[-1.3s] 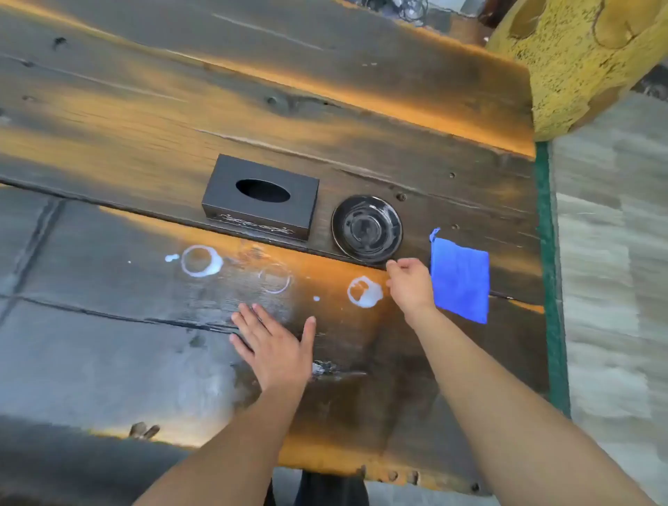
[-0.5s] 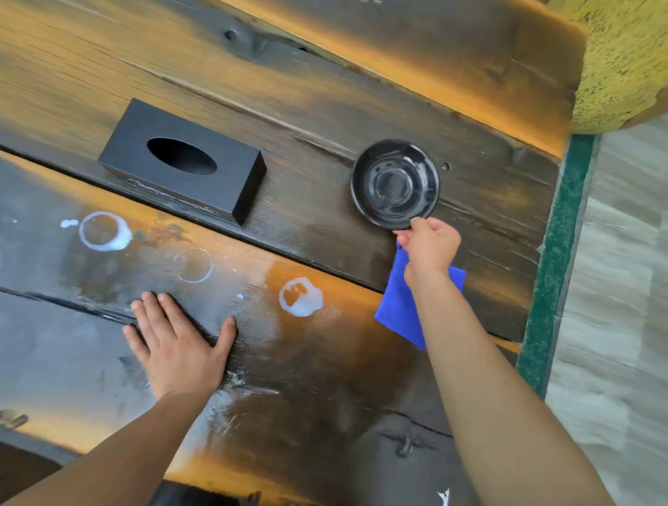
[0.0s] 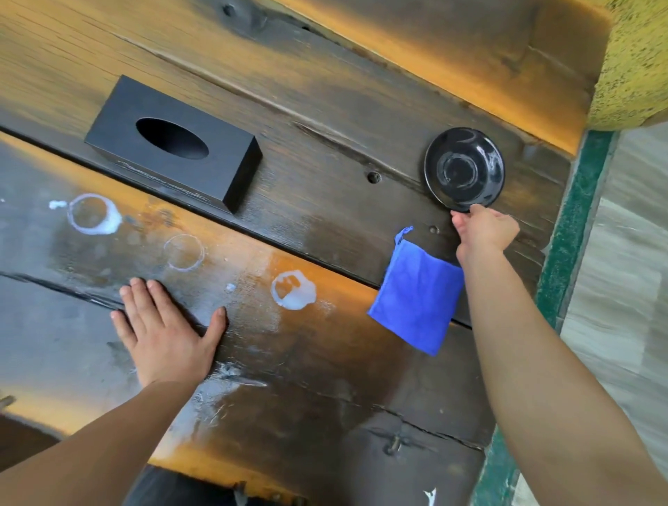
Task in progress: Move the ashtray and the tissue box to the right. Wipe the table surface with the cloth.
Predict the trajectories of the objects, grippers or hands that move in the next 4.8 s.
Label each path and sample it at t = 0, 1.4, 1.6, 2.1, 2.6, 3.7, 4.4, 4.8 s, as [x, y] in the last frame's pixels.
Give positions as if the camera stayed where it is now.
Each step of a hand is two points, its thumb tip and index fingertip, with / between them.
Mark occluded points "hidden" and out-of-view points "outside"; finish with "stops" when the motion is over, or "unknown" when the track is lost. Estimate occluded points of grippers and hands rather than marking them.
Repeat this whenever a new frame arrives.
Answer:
black tissue box: [173, 143] [180, 143] [185, 143] [313, 98] [350, 97] [354, 101] stops
blue cloth: [417, 296] [417, 296] [417, 296] [417, 296] [417, 296] [341, 262] [52, 169] [31, 243]
left hand: [214, 307]/[142, 284] [92, 117]/[76, 82] [92, 116]/[75, 82] [96, 118]/[74, 83] [99, 118]/[78, 84] outside outside outside
right hand: [474, 212]/[484, 213] [203, 138]/[232, 161] [209, 138]/[234, 162] [347, 105]/[364, 126] [378, 89]/[389, 118] [359, 254]/[336, 264] [22, 182]/[39, 143] [10, 263]/[7, 224]

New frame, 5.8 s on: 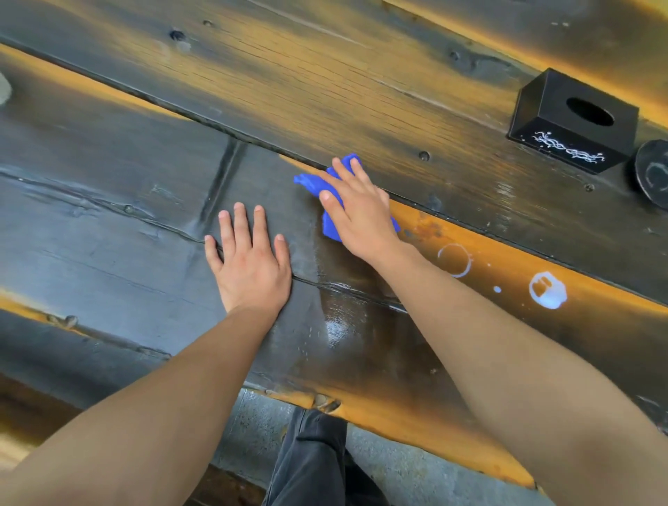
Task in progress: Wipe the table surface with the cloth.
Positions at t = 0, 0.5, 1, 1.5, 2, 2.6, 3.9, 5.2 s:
blue cloth: [344, 198] [354, 275] [393, 385] [447, 194] [450, 242] [439, 380] [562, 281] [600, 424]
left hand: [273, 237]/[251, 210] [271, 235]/[248, 213] [289, 248]/[248, 215] [378, 265]/[355, 228] [377, 265]/[353, 228] [379, 267]/[354, 230] [463, 299]/[449, 258] [465, 301]/[448, 260]
right hand: [325, 192]/[322, 173] [328, 296]/[317, 262] [377, 392]/[356, 363] [439, 197]/[429, 179] [425, 258]/[411, 230] [417, 400]/[402, 365] [537, 268]/[543, 241] [621, 411]/[602, 380]

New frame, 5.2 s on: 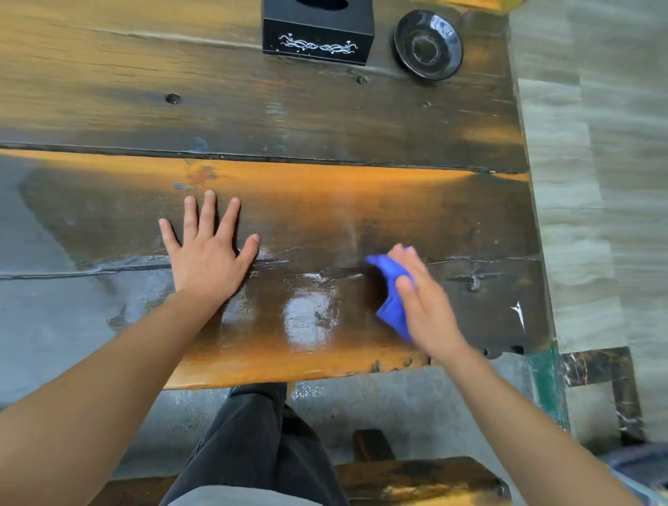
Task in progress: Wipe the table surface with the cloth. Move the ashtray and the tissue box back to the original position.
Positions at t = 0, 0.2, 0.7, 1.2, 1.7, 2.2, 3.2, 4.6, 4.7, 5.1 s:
round black ashtray: [428, 45] [428, 45] [428, 45] [427, 43] [403, 78] [306, 117] stops
black tissue box: [318, 21] [318, 21] [318, 21] [318, 21] [318, 21] [318, 21] [320, 20] [190, 109] stops
blue cloth: [396, 294] [448, 221] [447, 213] stops
left hand: [253, 232]/[230, 199] [258, 223]/[233, 186] [280, 170]/[257, 137] [278, 172]/[257, 141] [258, 161]/[247, 154] [171, 180]/[121, 159] [171, 182]/[121, 160] [170, 182]/[109, 159] stops
right hand: [402, 276]/[393, 256] [449, 209]/[451, 192] [439, 107]/[450, 111] [441, 78]/[451, 77] [422, 124]/[424, 120] [339, 138]/[335, 133] outside/[365, 16] [209, 77]/[236, 101] [206, 80]/[234, 105] [204, 76]/[245, 88]

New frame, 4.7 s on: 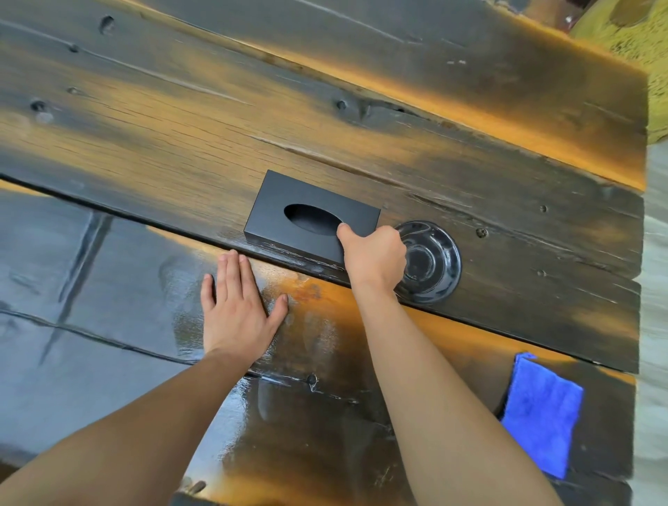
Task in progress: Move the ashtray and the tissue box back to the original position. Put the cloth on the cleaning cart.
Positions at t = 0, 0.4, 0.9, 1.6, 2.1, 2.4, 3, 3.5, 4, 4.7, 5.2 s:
blue cloth: [543, 414] [543, 414] [544, 402] [510, 452] outside outside outside outside outside hidden outside
left hand: [279, 292]/[236, 257] [280, 291]/[236, 255] [314, 330]/[295, 303] [423, 412]/[410, 365] outside outside outside outside outside outside outside
right hand: [345, 220]/[361, 244] [348, 226]/[375, 232] [522, 393]/[541, 378] [499, 473]/[503, 444] outside outside outside outside outside unknown

